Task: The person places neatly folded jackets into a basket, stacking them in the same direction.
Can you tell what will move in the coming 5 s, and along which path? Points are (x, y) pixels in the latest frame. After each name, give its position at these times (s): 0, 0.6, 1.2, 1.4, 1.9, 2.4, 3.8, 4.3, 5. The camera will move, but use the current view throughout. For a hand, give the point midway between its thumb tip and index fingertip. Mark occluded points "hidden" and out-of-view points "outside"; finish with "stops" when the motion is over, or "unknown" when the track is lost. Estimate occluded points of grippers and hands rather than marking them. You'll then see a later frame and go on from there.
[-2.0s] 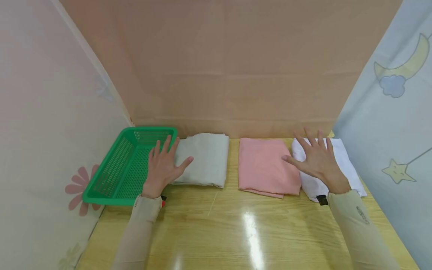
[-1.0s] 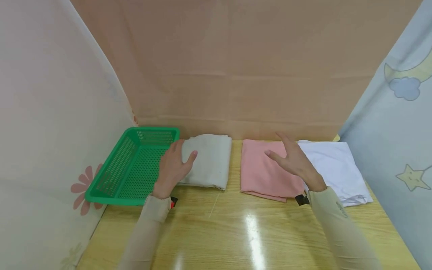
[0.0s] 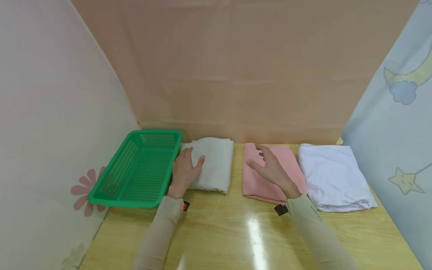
folded light gray jacket: (207, 164) (207, 164) (207, 164) (208, 164) (209, 164) (211, 166) (213, 166) (213, 163) (217, 161)
left hand: (199, 153) (196, 156) (191, 158) (191, 157) (187, 163) (189, 166) (191, 164) (192, 161) (201, 155)
right hand: (255, 152) (244, 158) (235, 162) (234, 161) (233, 164) (233, 165) (233, 161) (235, 159) (240, 154)

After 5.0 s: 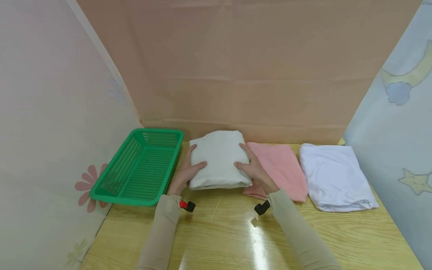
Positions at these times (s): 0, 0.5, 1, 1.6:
folded light gray jacket: (218, 159) (218, 158) (215, 156) (210, 152)
left hand: (202, 153) (204, 154) (200, 152) (194, 148)
right hand: (241, 153) (240, 152) (237, 148) (232, 144)

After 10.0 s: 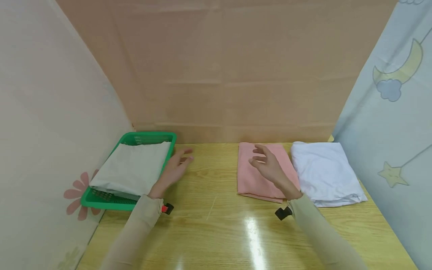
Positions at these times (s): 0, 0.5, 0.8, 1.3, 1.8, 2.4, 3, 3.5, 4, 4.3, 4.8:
folded pink jacket: (267, 171) (267, 171) (267, 171) (267, 171) (267, 171) (264, 175) (262, 179) (262, 180) (259, 176) (256, 175) (246, 167)
left hand: (195, 154) (207, 158) (212, 159) (225, 162) (239, 166) (248, 169) (250, 176) (249, 175) (246, 170) (242, 167) (233, 161)
right hand: (256, 153) (269, 158) (277, 160) (289, 163) (290, 168) (288, 170) (281, 173) (281, 172) (279, 169) (275, 167) (265, 160)

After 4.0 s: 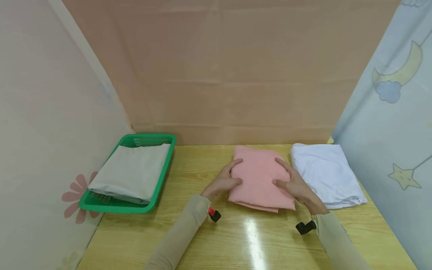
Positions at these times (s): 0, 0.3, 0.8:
folded pink jacket: (260, 178) (257, 177) (247, 169)
left hand: (246, 172) (243, 169) (234, 163)
right hand: (279, 171) (275, 169) (266, 162)

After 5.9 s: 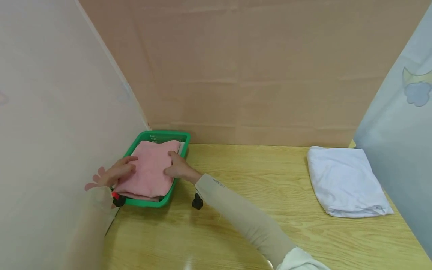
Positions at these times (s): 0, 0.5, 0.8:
left hand: (135, 164) (131, 156) (138, 152)
right hand: (167, 163) (170, 159) (175, 156)

